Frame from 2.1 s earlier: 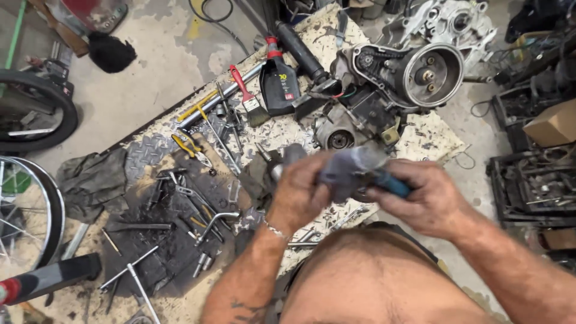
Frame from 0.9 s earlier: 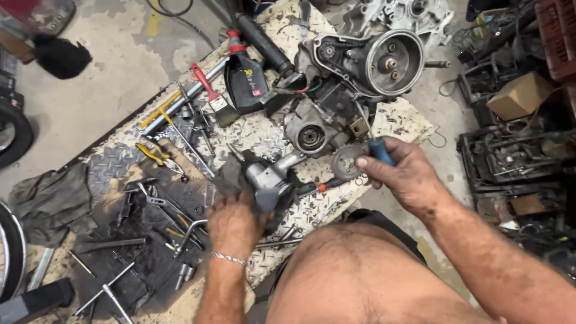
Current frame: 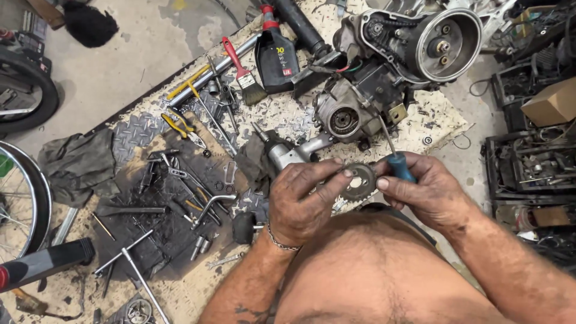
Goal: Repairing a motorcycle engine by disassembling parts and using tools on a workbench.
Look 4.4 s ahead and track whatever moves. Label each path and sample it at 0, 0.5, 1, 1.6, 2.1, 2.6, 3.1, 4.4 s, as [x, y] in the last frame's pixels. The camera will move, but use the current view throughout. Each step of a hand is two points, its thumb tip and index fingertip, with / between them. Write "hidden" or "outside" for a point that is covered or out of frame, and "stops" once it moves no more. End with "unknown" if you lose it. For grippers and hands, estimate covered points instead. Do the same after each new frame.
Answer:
blue-grey rag: [256, 207] [256, 207] [285, 186] [268, 136] [239, 191] stops
round metal sprocket: [356, 182] [366, 182] [365, 170] [375, 193] [350, 183] [338, 155] [337, 127] [349, 121]
blue-handled screwdriver: [395, 157] [391, 161] [391, 159] [414, 183] [376, 174] [375, 153] [395, 161] [395, 174]
left hand: [335, 184]/[351, 177] [313, 169]/[300, 139] [283, 189]/[279, 180] [269, 145]/[257, 126] [353, 199]/[341, 168] [344, 173]/[333, 145] [341, 143]/[328, 113] [352, 136]/[349, 122]
right hand: [379, 184]/[378, 172] [380, 183]/[379, 179] [375, 176]/[382, 172] [390, 195]/[401, 187] [360, 192]/[368, 191] [365, 164]/[366, 164] [389, 169]/[389, 166] [391, 184]/[391, 178]

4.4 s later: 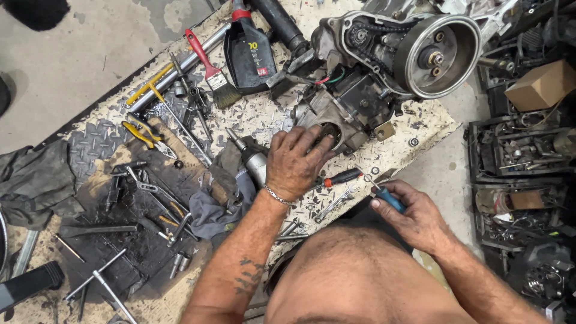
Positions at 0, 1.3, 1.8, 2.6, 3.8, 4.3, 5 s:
blue-handled screwdriver: [380, 191] hidden [332, 151] hidden [341, 153] hidden hidden
left hand: [333, 154]/[329, 139] [335, 162]/[337, 134] [334, 162]/[333, 137] [329, 163]/[324, 139] [311, 159]/[322, 134] [307, 157]/[323, 133] [302, 162]/[321, 141]
right hand: [375, 203]/[375, 194] [344, 163]/[335, 143] [335, 161]/[331, 142] [335, 162]/[326, 148] [353, 171]/[344, 156] [358, 158]/[348, 159] [369, 150]/[359, 154]

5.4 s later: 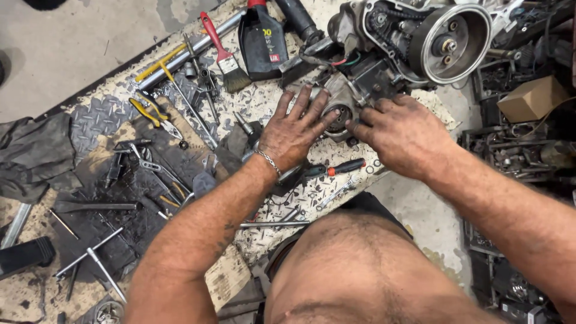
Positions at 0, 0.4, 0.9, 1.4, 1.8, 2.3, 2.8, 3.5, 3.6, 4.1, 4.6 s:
blue-handled screwdriver: hidden hidden hidden hidden [380, 117] [364, 130] [363, 132] [370, 119] [364, 117] [374, 115] [367, 123]
left hand: [309, 136]/[334, 118] [311, 135]/[336, 117] [313, 142]/[335, 124] [315, 143]/[335, 120] [307, 147]/[338, 124] [323, 140]/[314, 105] [338, 121]/[305, 95] [339, 122]/[305, 99] [340, 123]/[306, 101] [339, 120]/[306, 105] [336, 119]/[306, 107]
right hand: [366, 135]/[355, 131] [367, 141]/[356, 139] [365, 118]/[365, 130] [379, 129]/[360, 128] [393, 133]/[377, 113] [373, 142]/[363, 132] [379, 149]/[369, 129] [379, 133]/[372, 113] [375, 131]/[367, 112] [387, 128]/[375, 116] [383, 124]/[371, 124]

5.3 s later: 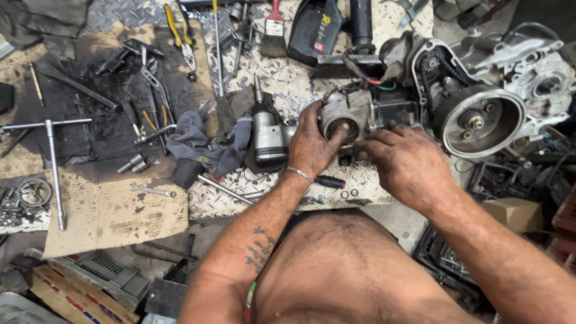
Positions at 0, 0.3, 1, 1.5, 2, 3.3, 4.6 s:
blue-handled screwdriver: [360, 144] [362, 142] [367, 136] [371, 131] [386, 156] hidden hidden
right hand: [370, 156]/[360, 149] [367, 153]/[357, 147] [364, 151]/[354, 144] [378, 147]/[369, 130] [391, 178]/[388, 152] [359, 176]/[349, 150] [345, 160]/[348, 146]

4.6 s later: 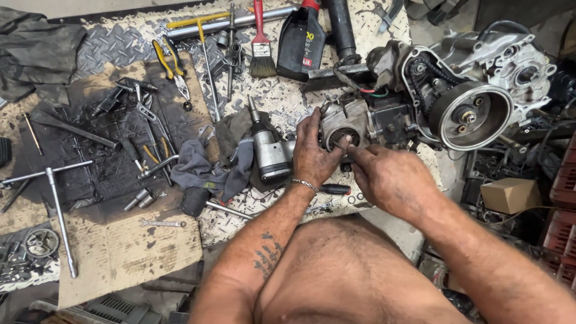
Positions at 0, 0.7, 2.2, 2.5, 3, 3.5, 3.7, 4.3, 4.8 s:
blue-handled screwdriver: hidden [382, 155] [368, 152] [373, 152] [363, 154] [356, 156] [356, 155] stops
right hand: [353, 169]/[353, 155] [386, 172]/[382, 149] [372, 172]/[373, 152] [375, 172]/[377, 151] [360, 184]/[358, 160] [336, 174]/[340, 148] [344, 181]/[344, 155] [359, 181]/[353, 159] [369, 178]/[360, 165]

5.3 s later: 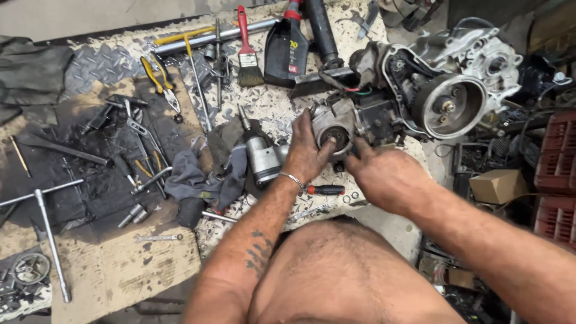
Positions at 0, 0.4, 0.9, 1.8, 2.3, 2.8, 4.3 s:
blue-handled screwdriver: [354, 150] [353, 150] [356, 152] [356, 148] [345, 153] [382, 162] hidden
right hand: [367, 175]/[355, 164] [353, 173]/[354, 163] [358, 168]/[348, 159] [357, 167]/[351, 158] [355, 172]/[349, 165] [391, 185]/[380, 171] [364, 198]/[357, 188]

